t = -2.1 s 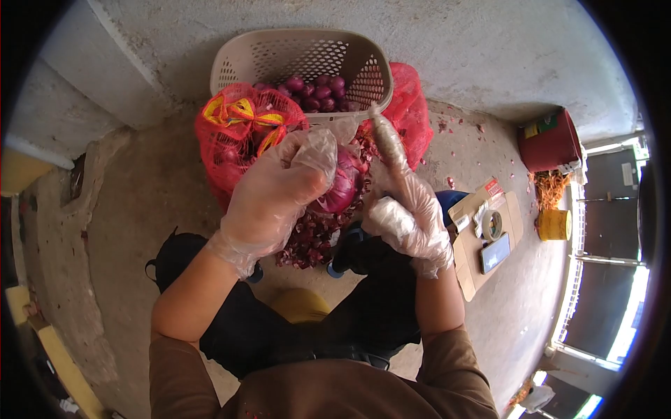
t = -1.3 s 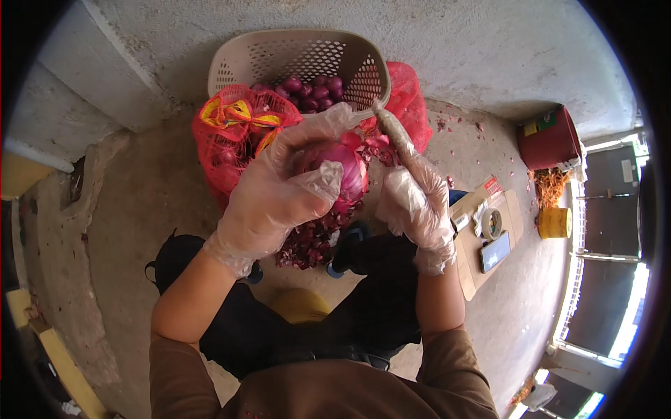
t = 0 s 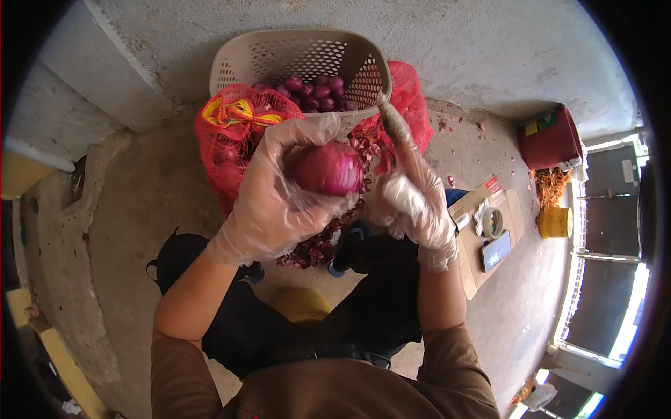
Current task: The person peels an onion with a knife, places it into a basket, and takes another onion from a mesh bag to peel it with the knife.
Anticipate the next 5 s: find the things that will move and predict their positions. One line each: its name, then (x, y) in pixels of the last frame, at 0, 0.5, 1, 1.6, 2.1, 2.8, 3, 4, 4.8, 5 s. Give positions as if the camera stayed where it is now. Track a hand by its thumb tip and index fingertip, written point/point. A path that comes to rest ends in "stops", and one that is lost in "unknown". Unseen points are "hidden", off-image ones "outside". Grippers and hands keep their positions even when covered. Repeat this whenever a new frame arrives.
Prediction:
red onion: (326, 170) (335, 175) (340, 180) (346, 185) (344, 189) (339, 187) (341, 189) (339, 174) stops
left hand: (346, 199)/(323, 130) (337, 198)/(329, 124) (324, 188)/(336, 137) (320, 175)/(350, 144) (320, 178)/(340, 152) (320, 168)/(339, 154) (319, 173)/(353, 156) (343, 198)/(346, 125) (335, 205)/(346, 135) (325, 190)/(340, 134)
right hand: (383, 183)/(382, 114) (356, 213)/(365, 124) (365, 213)/(366, 133) (361, 233)/(362, 142) (359, 228)/(362, 139) (357, 219)/(356, 149) (361, 205)/(358, 139) (370, 209)/(361, 142) (364, 218)/(367, 134) (373, 210)/(372, 132)

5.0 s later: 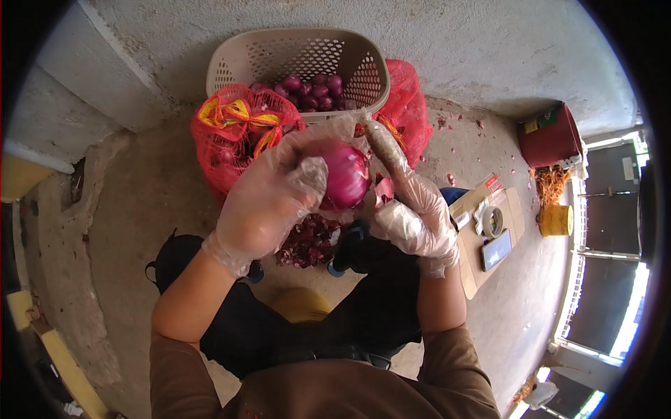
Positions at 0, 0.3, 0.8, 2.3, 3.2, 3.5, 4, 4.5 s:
red onion: (338, 176) (335, 173) (339, 176) (321, 183) (322, 183) (315, 178) (311, 184) (313, 177)
small knife with blue handle: (368, 206) (360, 209) hidden hidden hidden hidden (376, 189) (366, 193)
left hand: (321, 192)/(336, 134) (313, 191)/(336, 130) (314, 185)/(339, 134) (324, 210)/(317, 116) (298, 184)/(336, 131) (296, 170)/(315, 118) (308, 190)/(341, 130) (291, 157)/(322, 124)
right hand: (370, 211)/(368, 131) (364, 221)/(363, 135) (360, 198)/(357, 127) (356, 209)/(343, 147) (353, 227)/(355, 136) (371, 199)/(383, 113) (366, 212)/(369, 141) (349, 222)/(363, 128)

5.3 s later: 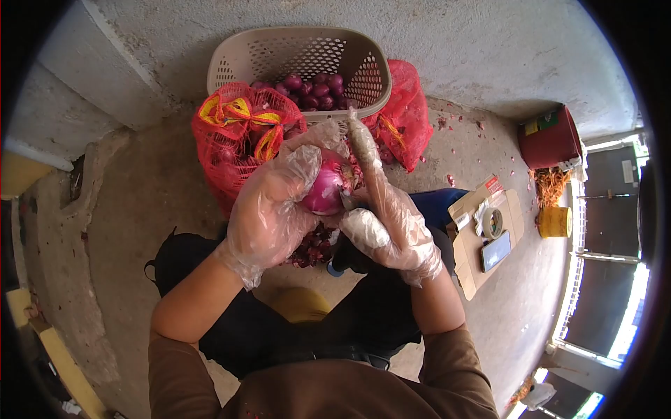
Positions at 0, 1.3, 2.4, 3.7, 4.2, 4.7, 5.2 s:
red onion: (323, 183) (314, 206) (330, 173) (336, 188) (338, 188) (342, 193) (338, 180)
small knife with blue handle: (349, 203) hidden hidden (361, 214) hidden hidden hidden
left hand: (294, 165)/(332, 130) (295, 156)/(335, 170) (297, 152)/(335, 126) (307, 161)/(346, 141) (306, 173)/(349, 141) (338, 196)/(348, 148) (335, 197)/(341, 129)
right hand: (339, 219)/(360, 126) (348, 188)/(338, 143) (368, 218)/(372, 126) (364, 214)/(355, 146) (384, 196)/(380, 127) (369, 209)/(358, 137) (377, 200)/(375, 125)

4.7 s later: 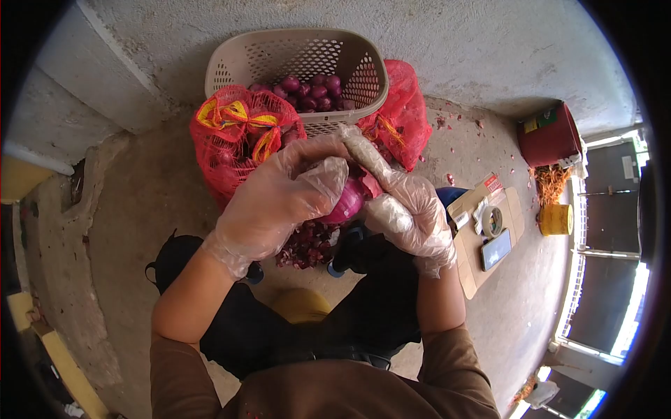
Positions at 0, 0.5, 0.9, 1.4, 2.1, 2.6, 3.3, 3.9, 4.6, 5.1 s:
red onion: (335, 193) (331, 180) (332, 181) (330, 188) (333, 174) (329, 166) (322, 164) (328, 170) (330, 158) (330, 159)
left hand: (330, 196)/(342, 148) (328, 196)/(335, 129) (325, 185)/(338, 138) (326, 191)/(334, 139) (312, 179)/(327, 115) (316, 181)/(312, 116) (291, 142)/(325, 108) (302, 152)/(324, 120) (314, 169)/(319, 115) (314, 163)/(318, 124)
right hand: (363, 208)/(352, 137) (371, 199)/(368, 124) (372, 215)/(356, 141) (365, 207)/(347, 151) (388, 184)/(375, 115) (349, 206)/(352, 129) (370, 189)/(376, 117) (353, 196)/(353, 123) (357, 196)/(376, 105) (351, 207)/(361, 129)

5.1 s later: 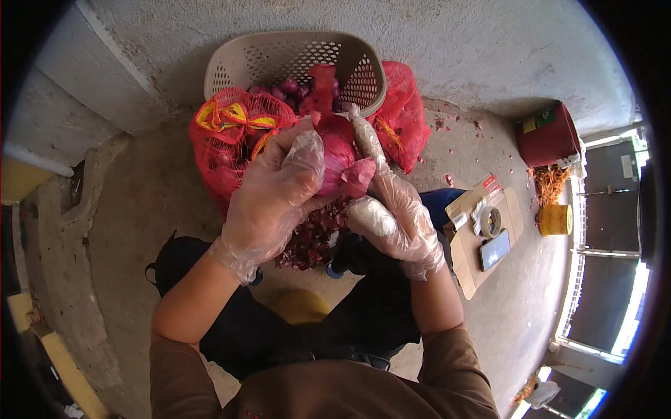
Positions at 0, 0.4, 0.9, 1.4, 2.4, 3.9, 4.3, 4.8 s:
red onion: (327, 160) (324, 168) (332, 168) (334, 177) (335, 171) (332, 174) (309, 160) (321, 180)
left hand: (311, 164)/(316, 126) (316, 172)/(317, 130) (316, 170)/(322, 124) (318, 175)/(320, 136) (322, 175)/(328, 121) (313, 177)/(320, 115) (280, 144)/(312, 115) (302, 162)/(330, 133)
right hand: (349, 207)/(358, 131) (350, 196)/(344, 145) (383, 176)/(374, 147) (352, 214)/(346, 138) (368, 199)/(367, 122) (368, 180)/(370, 116) (339, 211)/(367, 115) (346, 204)/(348, 127)

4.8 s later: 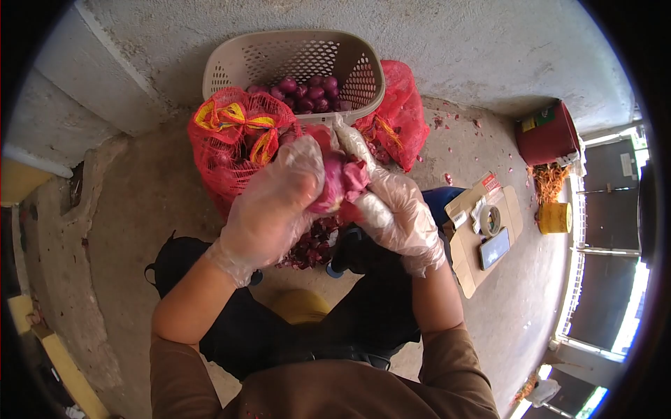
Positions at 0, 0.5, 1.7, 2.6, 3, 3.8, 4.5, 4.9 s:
red onion: (320, 179) (313, 169) (294, 177) (312, 172) (317, 177) (312, 159) (317, 168) (311, 158)
small knife with blue handle: hidden (384, 188) (372, 178) (347, 197) (349, 189) (360, 192) hidden hidden
left hand: (301, 162)/(329, 132) (289, 158)/(313, 112) (281, 184)/(316, 137) (277, 145)/(304, 127) (278, 150)/(313, 131) (343, 203)/(325, 110) (341, 194)/(321, 122) (333, 200)/(307, 108)
right hand: (345, 204)/(347, 126) (393, 178)/(371, 123) (375, 189)/(361, 140) (335, 212)/(337, 129) (347, 194)/(339, 129) (351, 210)/(352, 131) (348, 190)/(338, 131) (374, 170)/(378, 109)

